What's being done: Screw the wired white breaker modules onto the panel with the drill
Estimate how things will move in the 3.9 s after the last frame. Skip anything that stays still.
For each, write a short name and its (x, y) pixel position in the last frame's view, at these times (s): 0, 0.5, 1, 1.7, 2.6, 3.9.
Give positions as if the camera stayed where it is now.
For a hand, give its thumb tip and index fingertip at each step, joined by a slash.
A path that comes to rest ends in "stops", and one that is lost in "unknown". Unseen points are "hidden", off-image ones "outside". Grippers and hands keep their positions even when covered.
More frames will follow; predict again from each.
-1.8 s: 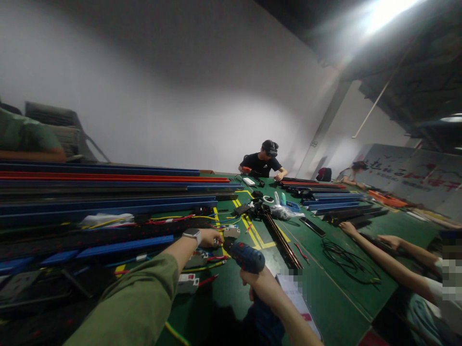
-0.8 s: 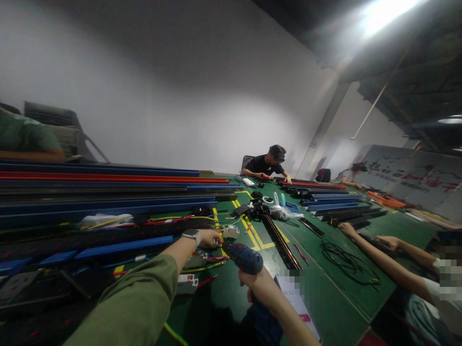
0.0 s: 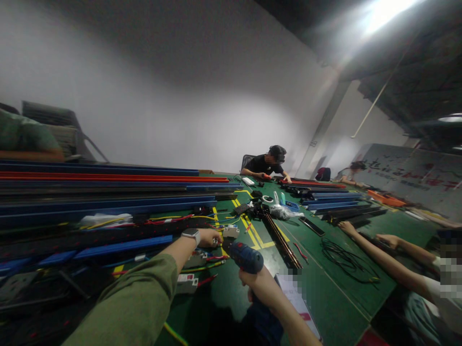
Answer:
blue cordless drill: (247, 259) (246, 260) (246, 261) (249, 260) (249, 260) (277, 248)
right hand: (242, 274)/(242, 273) (241, 275)/(241, 274) (241, 275)/(241, 275) (242, 273)/(242, 273) (243, 273)/(243, 272) (266, 241)/(266, 242)

